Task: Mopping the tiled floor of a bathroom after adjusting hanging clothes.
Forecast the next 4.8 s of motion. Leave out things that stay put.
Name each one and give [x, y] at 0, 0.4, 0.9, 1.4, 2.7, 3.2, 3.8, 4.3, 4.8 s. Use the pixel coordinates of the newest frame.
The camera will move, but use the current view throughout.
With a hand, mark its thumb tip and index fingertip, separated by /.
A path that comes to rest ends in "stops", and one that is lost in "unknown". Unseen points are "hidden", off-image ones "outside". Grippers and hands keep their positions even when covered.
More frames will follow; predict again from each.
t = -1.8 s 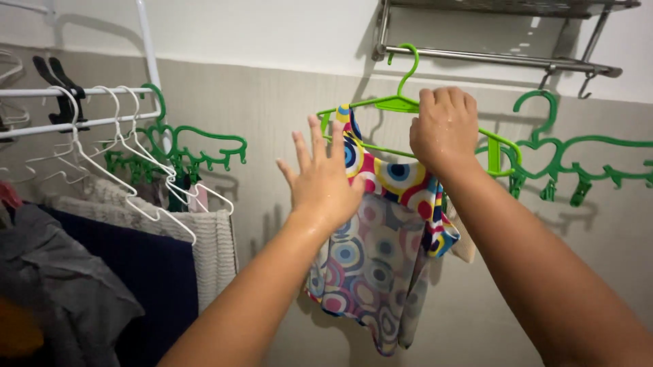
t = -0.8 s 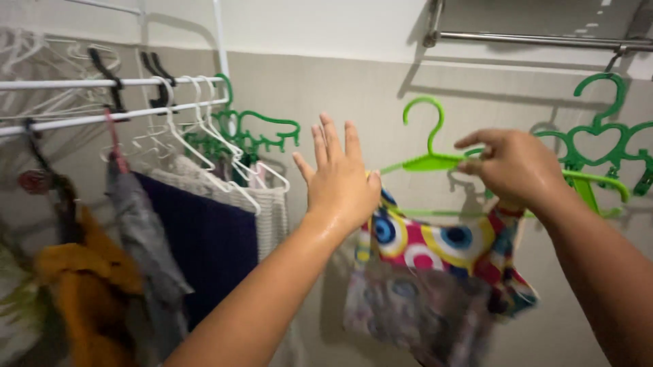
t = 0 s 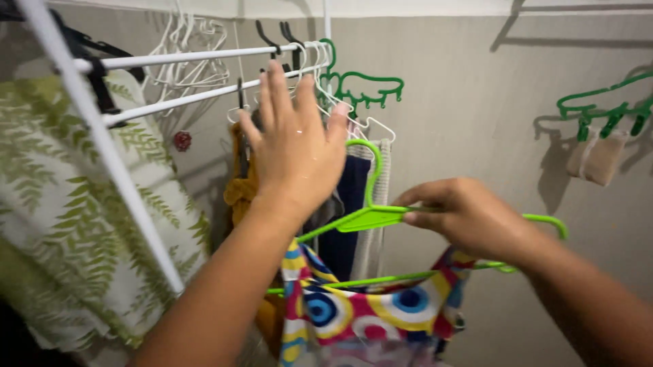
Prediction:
colorful circle-patterned top on a lime green hanger: [372, 311] [341, 324] [412, 343] [330, 275] [221, 245] [221, 245] [221, 245] [221, 245] hidden
mustard garment on a black hanger: [243, 204] [243, 204] [301, 234] [312, 212] [305, 224] [305, 224] [305, 224] [305, 224] hidden
left hand: [343, 111]/[305, 77] [241, 164]/[227, 146] [314, 178]/[307, 179] [269, 161]/[254, 125] [323, 199]/[310, 154] [387, 232]/[371, 182] [431, 260]/[428, 207] [491, 238]/[491, 198] [536, 223]/[537, 185]
right hand: [402, 217]/[395, 207] [356, 238]/[353, 225] [414, 263]/[399, 246] [357, 198]/[345, 179] [341, 215]/[328, 182] [446, 260]/[447, 215] [525, 297]/[527, 248] [612, 283]/[621, 249] outside

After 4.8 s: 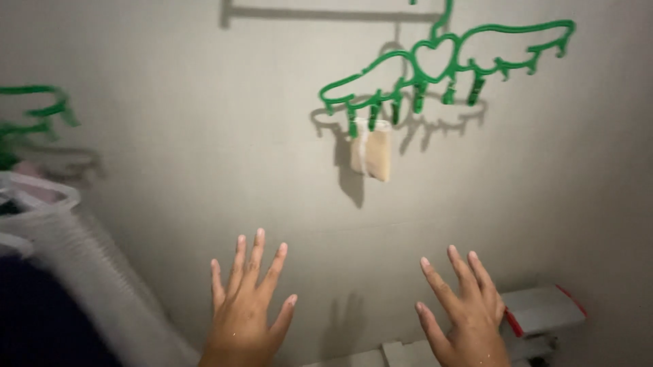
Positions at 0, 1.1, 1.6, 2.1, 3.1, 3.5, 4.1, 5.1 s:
left hand: [292, 298]/[284, 240] [449, 307]/[468, 264] outside/[630, 349] outside unknown
right hand: [421, 308]/[422, 262] outside outside unknown

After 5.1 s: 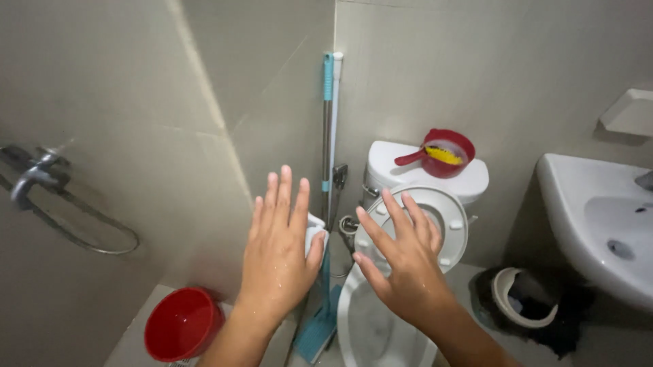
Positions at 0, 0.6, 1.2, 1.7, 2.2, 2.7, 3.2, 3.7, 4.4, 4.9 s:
teal flat mop with metal handle: [326, 199] [326, 199] [326, 199] [326, 199] [326, 199] [304, 162] [329, 193] [321, 229] [302, 319] outside
left hand: [319, 236]/[302, 180] [343, 199]/[325, 146] [312, 169]/[292, 120] [302, 160]/[282, 115] [299, 159]/[284, 117] [288, 158]/[280, 121] [309, 174]/[290, 139] [312, 222]/[292, 188] [273, 365]/[247, 312] outside
right hand: [358, 260]/[358, 214] [362, 210]/[368, 165] [316, 174]/[320, 133] [308, 161]/[311, 123] [304, 143]/[309, 106] [295, 130]/[304, 119] [319, 150]/[328, 161] [310, 190]/[322, 204] [270, 284]/[288, 309] outside

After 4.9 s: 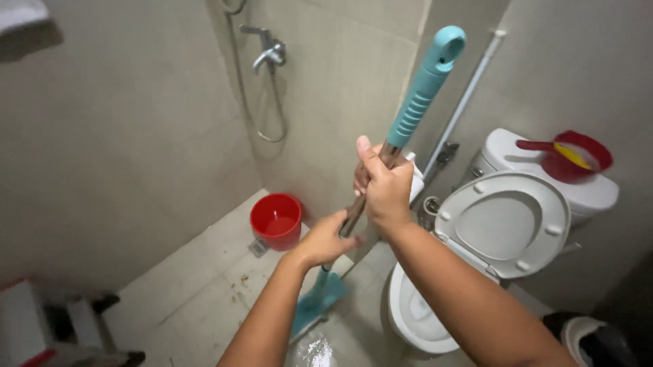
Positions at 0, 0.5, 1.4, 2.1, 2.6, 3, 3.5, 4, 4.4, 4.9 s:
teal flat mop with metal handle: [355, 212] [291, 245] [148, 310] [134, 282] [147, 277] [145, 277] [134, 281] [142, 299] [149, 284] [147, 299]
left hand: [362, 241]/[354, 217] [287, 268]/[291, 242] [164, 291]/[172, 284] [142, 267]/[142, 264] [157, 261]/[154, 253] [138, 253]/[147, 252] [150, 261]/[150, 254] [197, 285]/[188, 263] [197, 276]/[192, 266] [206, 269]/[202, 256]
right hand: [364, 141]/[370, 169] [281, 219]/[291, 240] [102, 311]/[127, 309] [57, 274]/[76, 276] [84, 265]/[105, 265] [85, 263]/[104, 264] [74, 277]/[89, 271] [145, 293]/[144, 285] [163, 285]/[162, 280] [165, 283]/[168, 274]

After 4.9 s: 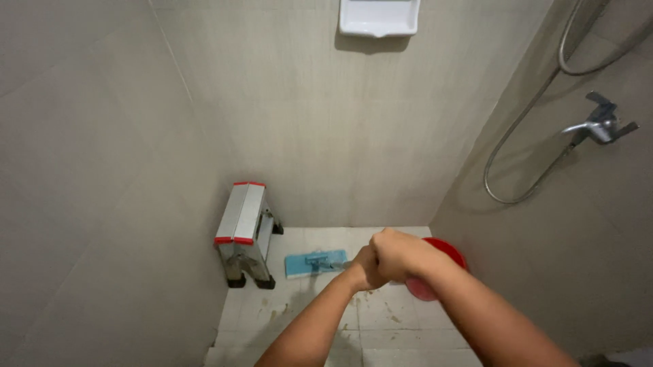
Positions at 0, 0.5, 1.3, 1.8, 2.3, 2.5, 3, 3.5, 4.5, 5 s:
teal flat mop with metal handle: [342, 266] [319, 258] [373, 278] [381, 269] [385, 265] [381, 269] [333, 296] [320, 270] [339, 263] [341, 269]
left hand: [394, 275]/[394, 261] [353, 274]/[354, 262] [447, 305]/[449, 276] [423, 292]/[426, 276] [410, 305]/[412, 292] [402, 299]/[407, 291] [402, 289]/[401, 283] [363, 298]/[365, 290] [383, 286]/[382, 270] [355, 271]/[374, 280]
right hand: [387, 273]/[388, 266] [342, 281]/[347, 268] [423, 296]/[425, 277] [408, 286]/[408, 278] [398, 302]/[399, 294] [404, 308]/[407, 299] [400, 285]/[400, 277] [356, 304]/[358, 298] [367, 274]/[368, 268] [373, 301]/[364, 276]

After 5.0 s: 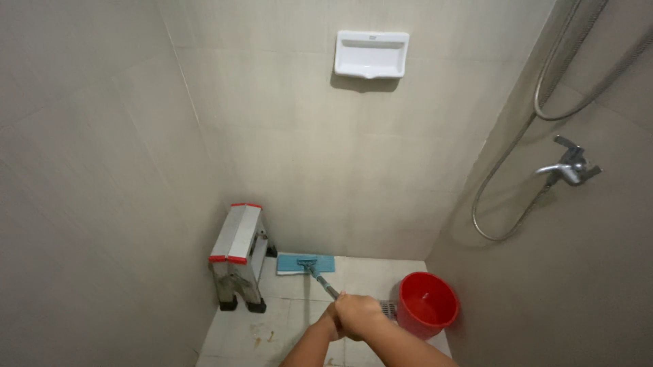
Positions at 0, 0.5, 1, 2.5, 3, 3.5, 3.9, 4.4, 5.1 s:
teal flat mop with metal handle: [326, 286] [332, 304] [323, 329] outside outside outside outside outside outside
left hand: [343, 291]/[362, 303] [357, 334]/[361, 321] [342, 333]/[345, 333] [341, 358]/[342, 345] outside outside outside outside outside
right hand: [352, 323]/[347, 296] [363, 346]/[358, 335] [338, 365]/[344, 356] outside outside outside outside outside outside

